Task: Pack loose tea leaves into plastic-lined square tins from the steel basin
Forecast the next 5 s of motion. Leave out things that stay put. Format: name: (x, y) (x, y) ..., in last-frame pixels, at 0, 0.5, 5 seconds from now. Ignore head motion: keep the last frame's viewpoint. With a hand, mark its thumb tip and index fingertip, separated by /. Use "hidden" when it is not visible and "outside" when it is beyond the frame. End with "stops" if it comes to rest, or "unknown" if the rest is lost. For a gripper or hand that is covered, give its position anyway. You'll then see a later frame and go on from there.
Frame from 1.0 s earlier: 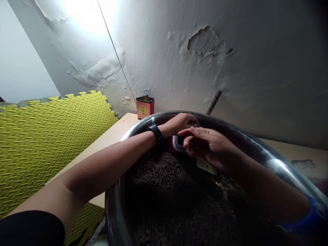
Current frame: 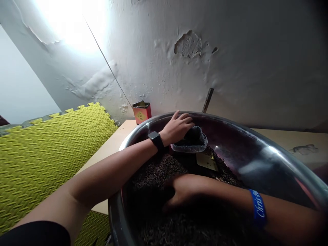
handful of dark tea leaves: (167, 193) (191, 129) hidden
left hand: (188, 128)/(194, 126) (182, 129)/(182, 122) (184, 128)/(186, 125)
right hand: (163, 216)/(162, 193) (186, 130)/(187, 123) unknown

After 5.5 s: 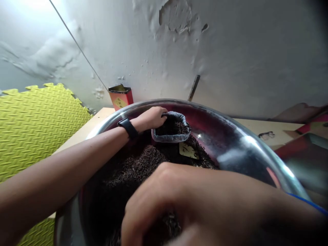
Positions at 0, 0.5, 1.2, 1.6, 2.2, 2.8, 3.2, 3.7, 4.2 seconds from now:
pinch of dark tea leaves: hidden hidden hidden hidden (180, 161) (183, 190) (178, 163) (175, 127) hidden
left hand: (166, 117)/(168, 114) (166, 117)/(168, 115) (166, 117)/(168, 116) (167, 117)/(168, 115) (172, 116)/(176, 113) (170, 116)/(174, 116) (171, 116)/(174, 116) (174, 113)/(177, 114) (177, 114)/(182, 113)

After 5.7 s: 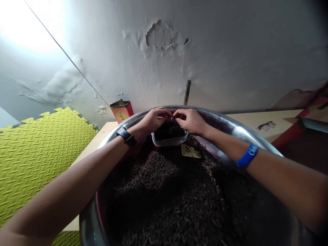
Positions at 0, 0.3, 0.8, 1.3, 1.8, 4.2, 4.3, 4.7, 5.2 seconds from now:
left hand: (170, 119)/(174, 119) (169, 119)/(173, 119) (169, 119)/(174, 118) (174, 121)/(176, 121) (167, 116)/(167, 116) (164, 117)/(164, 124) (164, 117)/(163, 125) (163, 115)/(162, 123) (164, 116)/(161, 123)
right hand: (176, 119)/(172, 120) (176, 118)/(174, 119) (176, 119)/(172, 119) (175, 118)/(173, 119) (167, 129)/(164, 132) (175, 118)/(171, 120) (177, 128)/(173, 131) (180, 129)/(167, 129) (155, 204)/(147, 180)

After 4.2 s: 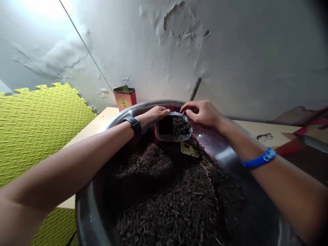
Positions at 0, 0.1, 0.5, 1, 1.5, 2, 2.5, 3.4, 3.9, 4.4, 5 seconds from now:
handful of dark tea leaves: hidden hidden hidden hidden (158, 196) (172, 120) hidden hidden hidden hidden hidden
left hand: (171, 111)/(169, 118) (171, 110)/(168, 118) (169, 108)/(167, 116) (171, 109)/(165, 117) (171, 109)/(166, 117) (167, 111)/(166, 117) (168, 109)/(165, 117) (173, 119)/(168, 119) stops
right hand: (184, 113)/(179, 115) (184, 123)/(178, 126) (186, 125)/(172, 124) (153, 195)/(146, 171) (165, 228)/(152, 193) (170, 123)/(165, 111) (184, 126)/(169, 124) (177, 131)/(167, 127) (177, 133)/(168, 130) (175, 126)/(168, 127) (169, 159)/(165, 152)

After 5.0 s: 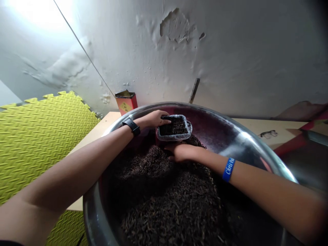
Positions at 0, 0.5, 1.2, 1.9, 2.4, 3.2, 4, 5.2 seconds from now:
handful of dark tea leaves: hidden hidden hidden (171, 185) (172, 185) (173, 122) hidden hidden
left hand: (171, 122)/(171, 118) (172, 122)/(171, 119) (171, 122)/(171, 119) (171, 122)/(170, 119) (171, 122)/(171, 119) (165, 111)/(160, 123) (167, 114)/(159, 122) (161, 120)/(157, 120)

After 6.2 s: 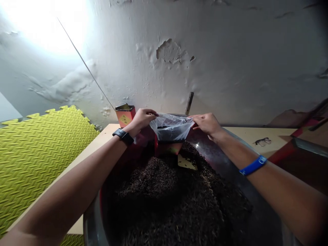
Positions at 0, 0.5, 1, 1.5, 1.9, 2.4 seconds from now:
clear plastic liner bag: (172, 128) (175, 125) (174, 130) (171, 130) (178, 131) (175, 128)
left hand: (155, 117)/(158, 116) (159, 125)/(162, 124) (167, 130)/(176, 128) (174, 125)/(174, 127) (177, 131)/(174, 128) (171, 131)/(173, 130)
right hand: (192, 119)/(189, 123) (196, 118)/(194, 119) (183, 121)/(181, 123) (173, 136)/(171, 122) (180, 131)/(178, 128) (180, 129)/(175, 123)

